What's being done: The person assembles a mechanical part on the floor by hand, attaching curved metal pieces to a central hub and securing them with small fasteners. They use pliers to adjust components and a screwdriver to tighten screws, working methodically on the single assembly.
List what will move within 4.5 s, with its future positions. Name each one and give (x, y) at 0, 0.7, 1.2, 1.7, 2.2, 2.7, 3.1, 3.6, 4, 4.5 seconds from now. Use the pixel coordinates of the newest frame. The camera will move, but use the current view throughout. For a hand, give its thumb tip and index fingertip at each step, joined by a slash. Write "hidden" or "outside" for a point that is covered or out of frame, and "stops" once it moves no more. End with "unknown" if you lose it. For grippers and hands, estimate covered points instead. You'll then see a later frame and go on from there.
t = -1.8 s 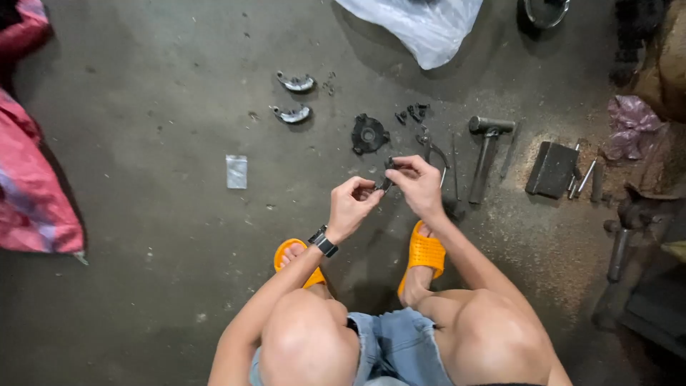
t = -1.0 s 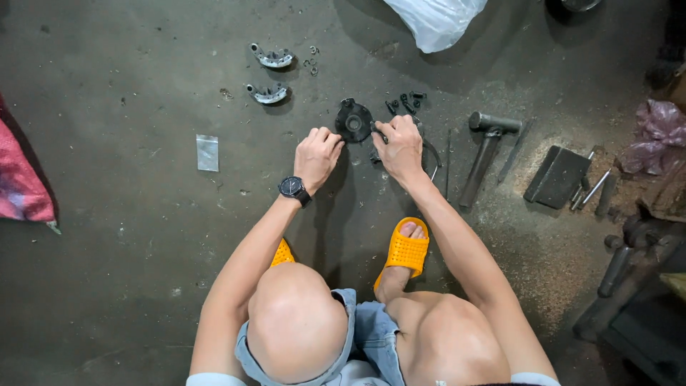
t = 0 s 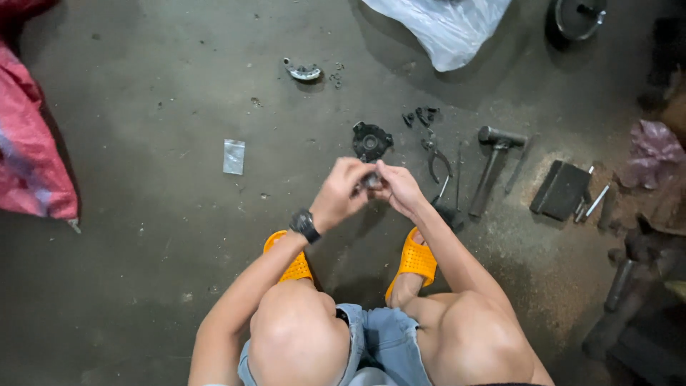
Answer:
round black clutch hub plate: (371, 142) (371, 142) (366, 144) (363, 153) stops
curved metal clutch shoe: (362, 174) (361, 169) (337, 150) (330, 142) stops
curved metal clutch shoe: (370, 180) (395, 145) (377, 167) (371, 188) stops
curved metal clutch shoe: (304, 73) (304, 73) (304, 73) (320, 86) (362, 207) (375, 212) (375, 173) (387, 140) hidden hidden
left hand: (365, 189)/(375, 166) (361, 186)/(355, 165) (334, 145)/(332, 130) (321, 95)/(319, 82) (360, 217)/(358, 204) (370, 213)/(359, 226) (364, 173)/(373, 169) (336, 152)/(337, 142) stops
right hand: (380, 164)/(368, 167) (389, 145)/(392, 136) (379, 165)/(381, 160) (407, 174)/(404, 165) (367, 213)/(364, 199) (385, 219)/(385, 199) (384, 172)/(381, 165) (385, 141)/(382, 131) (381, 142)/(378, 133) (381, 147)/(378, 141)

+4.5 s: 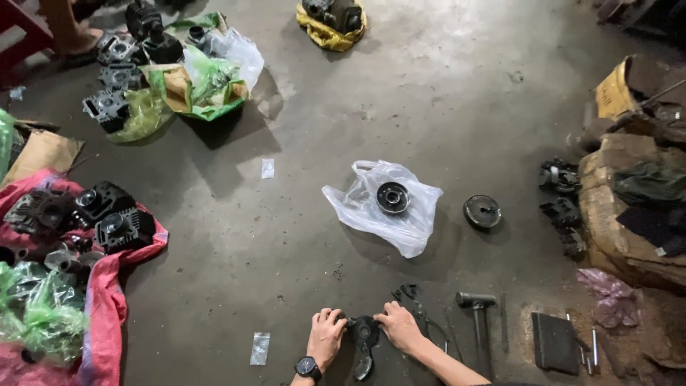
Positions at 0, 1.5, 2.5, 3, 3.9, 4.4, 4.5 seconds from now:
left hand: (344, 328)/(345, 321) outside outside (372, 377)/outside (367, 337)/(364, 327) (371, 341)/(364, 326) (371, 343)/(366, 328)
right hand: (379, 323)/(376, 318) (371, 364)/(374, 362) (369, 345)/(360, 349) (382, 328)/(380, 333) (386, 339)/(394, 327) stops

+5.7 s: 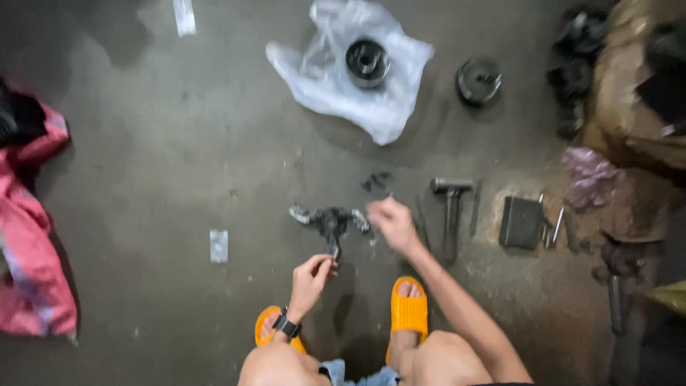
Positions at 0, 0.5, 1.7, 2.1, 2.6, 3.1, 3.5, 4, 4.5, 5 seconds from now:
small black rubber damper: hidden (344, 249) (342, 254) (344, 247) (341, 241) (340, 242) (340, 244) (332, 236) (325, 209) hidden
left hand: (327, 261)/(334, 260) (338, 246)/(340, 255) (339, 250)/(339, 258) (342, 245)/(332, 261) (337, 236)/(347, 245) (340, 248)/(342, 233) (337, 248)/(339, 237) (330, 246)/(332, 242) (315, 279)/(321, 277) (328, 282)/(333, 280)
right hand: (371, 216)/(371, 212) (348, 256)/(344, 250) (344, 258)/(343, 258) (348, 251)/(348, 247) (343, 246)/(341, 236) (344, 243)/(344, 246) (349, 241)/(342, 239) (336, 236)/(333, 230) (327, 210)/(327, 208) (376, 184)/(372, 178)

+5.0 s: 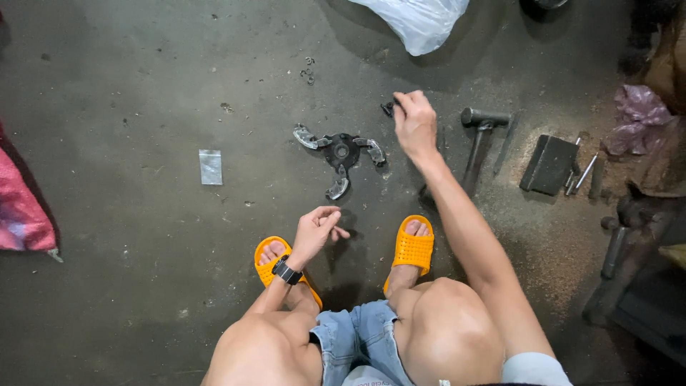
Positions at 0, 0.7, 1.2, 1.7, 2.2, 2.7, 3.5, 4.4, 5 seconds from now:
small black rubber damper: (396, 101) (347, 186) (346, 178) (350, 154) hidden hidden hidden hidden hidden
small black rubber damper: (389, 106) (389, 106) (389, 106) (389, 106) (386, 102) (371, 157) (337, 185) (339, 161) (323, 151)
left hand: (337, 214)/(341, 212) (345, 182)/(352, 187) (340, 186)/(343, 183) (329, 201)/(337, 202) (322, 200)/(331, 199) (339, 164)/(342, 155) (339, 187)/(340, 183) (330, 180)/(334, 182) (312, 187)/(319, 188)
right hand: (398, 106)/(394, 98) (351, 187)/(349, 184) (351, 179)/(348, 176) (353, 161)/(351, 159) (395, 109)/(387, 96) (377, 158)/(370, 153) (338, 189)/(334, 182) (344, 164)/(340, 160) (326, 158)/(325, 154)

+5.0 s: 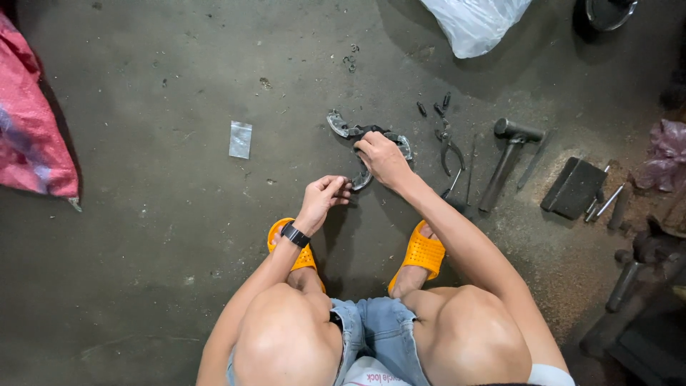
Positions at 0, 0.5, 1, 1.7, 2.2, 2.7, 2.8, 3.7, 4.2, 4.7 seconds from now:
round black clutch hub plate: (364, 136) (356, 161) (353, 163) (353, 164) (364, 170) (370, 169) (369, 169) (369, 170) (377, 157) (379, 157)
curved metal clutch shoe: (338, 125) (334, 152) (336, 157) (336, 157) (348, 154) (348, 161) (347, 161) (349, 164) (365, 135) (365, 136)
curved metal clutch shoe: (362, 179) (362, 179) (362, 179) (362, 179) (362, 179) (396, 186) (390, 169) (380, 175) (375, 179) (375, 178)
curved metal clutch shoe: (403, 146) (403, 146) (398, 150) (394, 155) (385, 151) (375, 134) (375, 134) (377, 152) (402, 135) (395, 153)
left hand: (341, 179)/(348, 181) (331, 157)/(319, 140) (339, 169)/(329, 150) (340, 170)/(333, 153) (352, 167)/(345, 147) (359, 169)/(342, 156) (360, 168)/(340, 158) (351, 191)/(352, 154) (370, 189)/(364, 138) (370, 187)/(366, 141)
right hand: (358, 152)/(358, 148) (352, 183)/(355, 183) (347, 166)/(354, 154) (350, 163)/(352, 157) (395, 156)/(400, 144) (386, 152)/(394, 145) (378, 168)/(387, 154) (389, 166)/(387, 150) (405, 143)/(413, 128) (397, 162)/(403, 158)

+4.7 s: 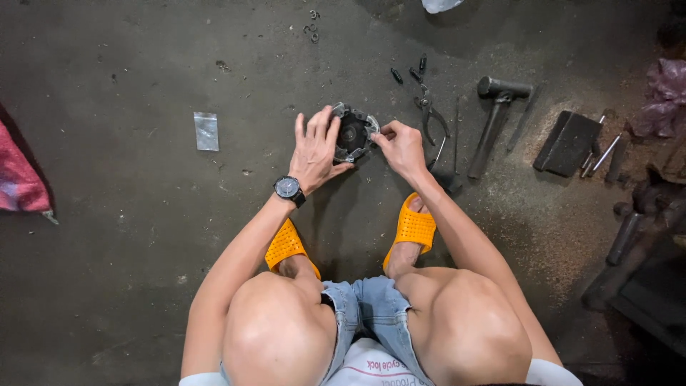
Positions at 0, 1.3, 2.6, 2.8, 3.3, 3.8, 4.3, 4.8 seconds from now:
round black clutch hub plate: (350, 134) (349, 136) (356, 156) (359, 169) (363, 189) (365, 173) (366, 180) (365, 168)
curved metal clutch shoe: (337, 112) (335, 114) (362, 128) (364, 143) hidden hidden hidden hidden
curved metal clutch shoe: (348, 157) (347, 156) (369, 178) (371, 187) hidden hidden hidden hidden
left hand: (348, 166)/(337, 118) (339, 165)/(333, 119) (374, 202)/(350, 108) (378, 212)/(357, 122) (378, 218)/(375, 146) (379, 220)/(360, 126) (385, 221)/(370, 133) (380, 209)/(362, 124)
right hand: (373, 136)/(380, 131) (374, 137)/(376, 140) (366, 195)/(370, 108) (369, 205)/(370, 117) (389, 174)/(383, 120) (370, 218)/(371, 126) (380, 211)/(382, 121) (377, 203)/(369, 125)

